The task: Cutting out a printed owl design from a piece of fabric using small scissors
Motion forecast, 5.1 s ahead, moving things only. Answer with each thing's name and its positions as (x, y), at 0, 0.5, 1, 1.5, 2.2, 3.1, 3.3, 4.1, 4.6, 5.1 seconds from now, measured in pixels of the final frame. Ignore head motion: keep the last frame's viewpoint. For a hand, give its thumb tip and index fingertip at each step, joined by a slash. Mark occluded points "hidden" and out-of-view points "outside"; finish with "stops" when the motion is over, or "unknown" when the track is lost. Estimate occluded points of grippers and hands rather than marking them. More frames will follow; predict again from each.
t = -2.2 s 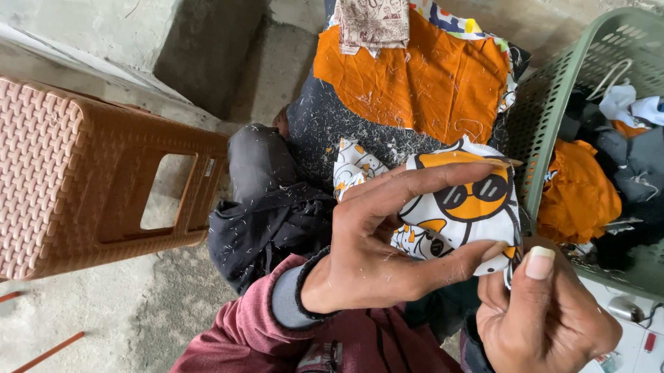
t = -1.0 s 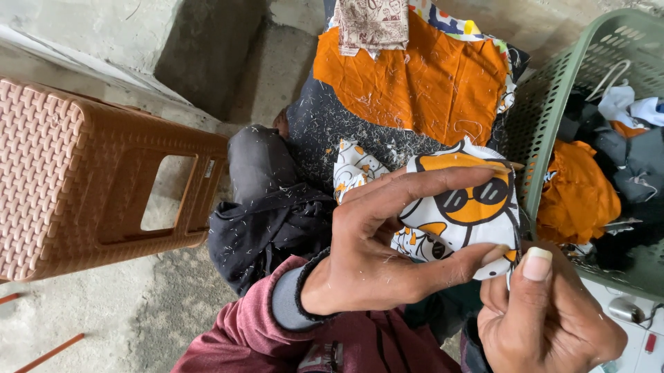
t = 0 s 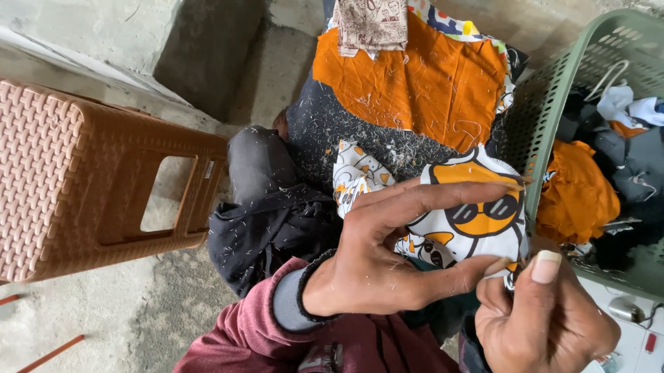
small black thread scissors: (527, 249) (530, 253) (531, 253) (528, 260) (527, 261) (528, 259) (528, 259) (531, 259) (538, 273) (529, 266)
left hand: (498, 265)/(493, 187) (504, 267)/(497, 193) (503, 270)/(496, 194) (497, 261)/(490, 195) (502, 262)/(491, 196) (500, 264)/(492, 197) (502, 262)/(491, 196) (503, 267)/(494, 198) (501, 267)/(493, 199) (482, 254)/(483, 204)
right hand: (540, 250)/(519, 321) (544, 251)/(519, 324) (545, 251)/(516, 323) (543, 258)/(521, 324) (539, 260)/(523, 322) (539, 257)/(518, 327) (538, 258)/(519, 328) (541, 258)/(518, 323) (567, 264)/(541, 319) (504, 248)/(499, 254)

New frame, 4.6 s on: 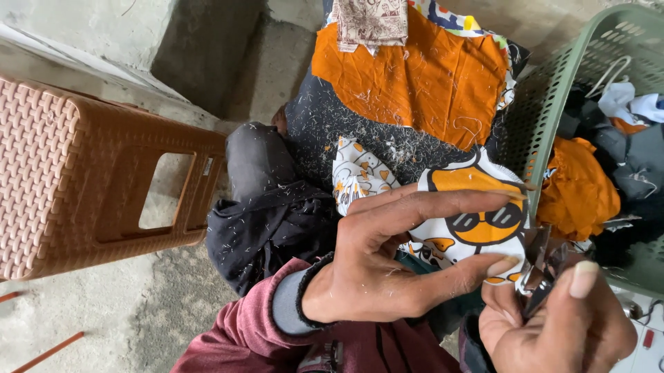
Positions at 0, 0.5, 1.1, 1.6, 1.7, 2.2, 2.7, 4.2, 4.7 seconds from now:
white fabric with orange owl print: (454, 225) (449, 220) (444, 212) (457, 217) (459, 218) (457, 217) (450, 212) stops
small black thread scissors: (539, 271) (531, 265) (519, 275) (512, 272) (512, 272) (516, 260) stops
left hand: (503, 266)/(495, 197) (483, 254)/(485, 202) (475, 245)/(473, 189) (489, 252)/(488, 190) (491, 254)/(489, 191) (489, 251)/(484, 184) (484, 250)/(478, 179) (490, 251)/(479, 183) (489, 253)/(478, 181)
right hand: (569, 263)/(543, 318) (506, 247)/(500, 252) (488, 256)/(489, 279) (541, 256)/(500, 303) (533, 254)/(502, 304) (536, 250)/(506, 312) (542, 245)/(509, 298) (535, 250)/(509, 317) (538, 248)/(517, 317)

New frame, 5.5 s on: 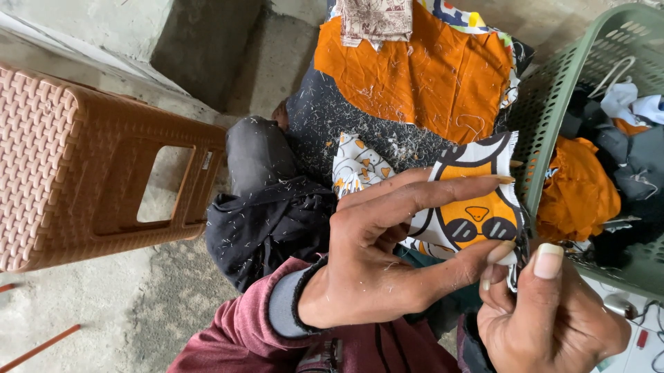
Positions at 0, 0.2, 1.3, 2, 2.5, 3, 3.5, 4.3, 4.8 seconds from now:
white fabric with orange owl print: (456, 210) (457, 210) (456, 210) (457, 211) (459, 215) (465, 225) stops
left hand: (498, 248)/(487, 176) (498, 248)/(487, 176) (501, 246)/(487, 178) (502, 247)/(487, 176) (501, 252)/(492, 181) (505, 262)/(506, 201) (512, 265)/(514, 202) stops
right hand: (546, 244)/(502, 304) (546, 247)/(499, 305) (546, 243)/(514, 297) (546, 240)/(505, 276) (543, 242)/(504, 297) (553, 240)/(523, 308) (555, 240)/(517, 309) (557, 242)/(523, 318) (558, 241)/(523, 317)

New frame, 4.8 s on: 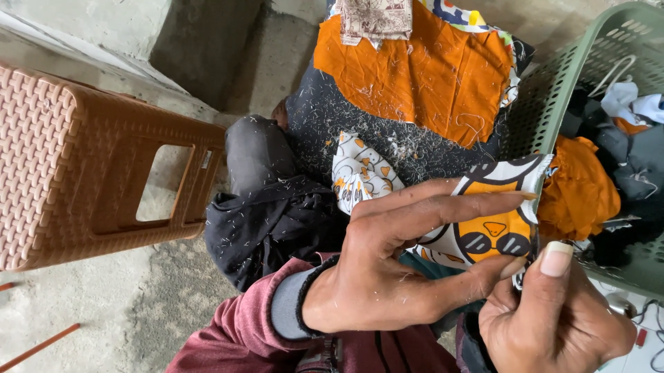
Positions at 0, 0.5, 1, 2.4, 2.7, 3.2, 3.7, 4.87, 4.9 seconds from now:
white fabric with orange owl print: (470, 227) (469, 226) (472, 226) (457, 215) (458, 222) (461, 217) (457, 215) (462, 221) (462, 222)
small black thread scissors: (531, 259) (529, 257) (530, 253) (555, 240) (564, 242) (550, 242) (523, 246) (527, 233) (527, 233)
left hand: (512, 265)/(511, 200) (509, 264)/(509, 203) (515, 266)/(514, 200) (490, 227)/(493, 196) (490, 233)/(507, 200) (494, 236)/(492, 193) (495, 236)/(487, 186) (504, 243)/(504, 192) (504, 243)/(504, 192)
right hand: (559, 241)/(523, 316) (553, 239)/(517, 316) (552, 241)/(518, 314) (512, 233)/(512, 230) (510, 213)/(500, 235) (605, 251)/(513, 200) (548, 239)/(511, 276) (549, 231)/(509, 287) (549, 231)/(509, 287)

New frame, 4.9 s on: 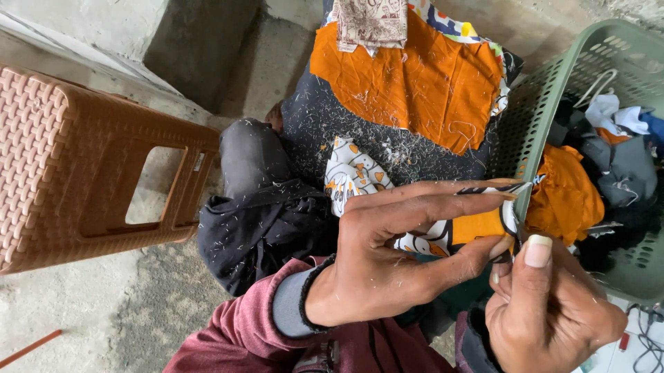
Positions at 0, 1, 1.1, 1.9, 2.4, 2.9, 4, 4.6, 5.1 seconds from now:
white fabric with orange owl print: (459, 227) (455, 229) (450, 223) (436, 209) (422, 212) (422, 194) (430, 183) (432, 184) (434, 187)
small black thread scissors: (518, 238) (536, 243) (535, 242) (573, 227) (529, 215) (523, 219) (521, 257) (522, 268) (526, 266)
left hand: (498, 248)/(498, 199) (489, 245)/(500, 208) (486, 237)/(492, 207) (479, 213)/(479, 144) (469, 209)/(486, 185) (442, 220)/(470, 235) (479, 237)/(476, 208) (503, 233)/(491, 211) (500, 241)/(493, 214)
right hand: (538, 237)/(500, 291) (505, 215)/(494, 251) (506, 215)/(516, 277) (539, 221)/(527, 249) (491, 219)/(493, 249) (482, 217)/(473, 213) (545, 262)/(509, 240) (539, 272)/(504, 260) (547, 268)/(513, 284)

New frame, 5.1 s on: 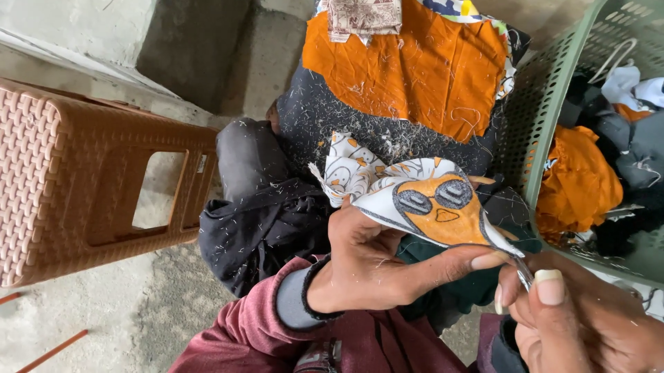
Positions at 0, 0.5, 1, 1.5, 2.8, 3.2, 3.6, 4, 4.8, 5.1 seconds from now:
white fabric with orange owl print: (413, 197) (414, 199) (413, 198) (414, 199) (412, 201) (405, 205) (422, 207) (422, 208) (376, 185) (372, 179)
small black thread scissors: (524, 273) (523, 272) (522, 270) (521, 268) (500, 277) (502, 273) (565, 239) (525, 272) (548, 252) (536, 283)
left hand: (485, 256)/(477, 225) (487, 263)/(479, 226) (487, 263)/(478, 223) (488, 264)/(482, 229) (480, 277)/(472, 242) (467, 275)/(451, 251) (470, 304)/(486, 250) (451, 267)/(456, 254) (480, 240)/(480, 223) (461, 232)/(467, 223)
right hand: (546, 276)/(511, 291) (543, 273)/(509, 294) (539, 266)/(513, 296) (542, 266)/(512, 303) (522, 275)/(504, 316) (525, 282)/(491, 287) (492, 227)/(532, 218) (469, 244)/(468, 239) (497, 225)/(499, 225) (601, 314)/(522, 229)

